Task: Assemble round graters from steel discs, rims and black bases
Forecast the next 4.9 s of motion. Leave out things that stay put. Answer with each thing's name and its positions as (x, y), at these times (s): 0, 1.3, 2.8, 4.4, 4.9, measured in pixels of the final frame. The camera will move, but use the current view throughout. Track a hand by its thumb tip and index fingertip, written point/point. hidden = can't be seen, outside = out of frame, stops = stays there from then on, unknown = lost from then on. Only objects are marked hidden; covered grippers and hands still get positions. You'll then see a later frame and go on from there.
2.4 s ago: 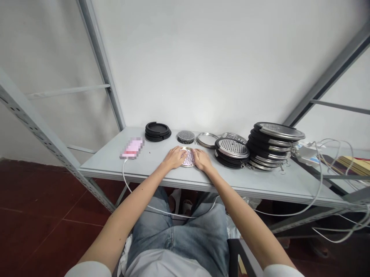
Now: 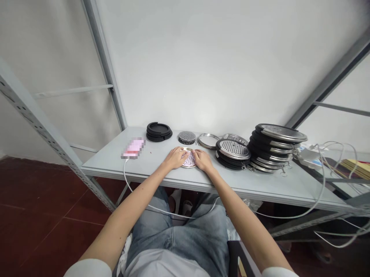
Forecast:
left hand: (188, 154)/(187, 154) (192, 162)/(188, 148) (192, 162)/(188, 150) (190, 160)/(187, 152) (190, 159)/(187, 152)
right hand: (193, 151)/(190, 153) (198, 152)/(196, 152) (194, 153)/(194, 151) (218, 131)/(222, 135) unknown

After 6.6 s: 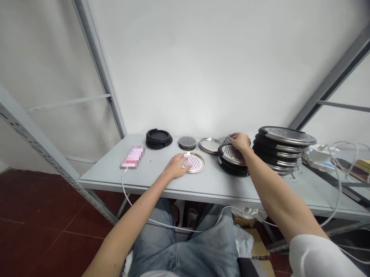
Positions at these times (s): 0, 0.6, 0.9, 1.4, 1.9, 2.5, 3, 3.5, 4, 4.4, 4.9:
perforated steel grater disc: (236, 142) (235, 140) (236, 140) (232, 132) (189, 141) (190, 150) (191, 155) (191, 157) stops
left hand: (191, 166)/(188, 158) (191, 166)/(188, 159) (190, 166)/(188, 159) (190, 166)/(188, 159) (185, 158)/(178, 146) (190, 166)/(175, 141) (192, 169)/(184, 149) stops
right hand: (233, 142)/(230, 138) (233, 140)/(230, 139) (234, 140)/(230, 139) (234, 135)/(229, 134) (202, 138)/(210, 143) (203, 150)/(202, 145) (202, 154)/(202, 150) (200, 157)/(200, 160) stops

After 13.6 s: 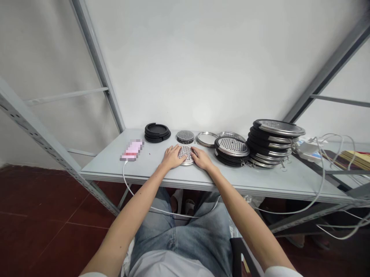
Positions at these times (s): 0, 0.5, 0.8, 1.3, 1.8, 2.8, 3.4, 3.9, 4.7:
steel rim tray with perforated insert: (186, 157) (186, 157) (187, 155) (187, 153) (188, 149) stops
perforated steel grater disc: (186, 155) (186, 154) (187, 152) (187, 150) (188, 146) stops
left hand: (186, 156)/(182, 147) (186, 156)/(181, 147) (189, 164)/(183, 148) (189, 160)/(184, 149) (186, 151)/(183, 147) (184, 152)/(184, 144) (188, 155)/(187, 144) (184, 151)/(186, 146) (184, 152)/(185, 146)
right hand: (191, 153)/(189, 148) (192, 153)/(190, 148) (194, 151)/(194, 147) (197, 148)/(193, 146) (196, 153)/(196, 142) (195, 150)/(198, 142) (195, 151)/(197, 149) (190, 153)/(192, 146) (190, 152)/(194, 142)

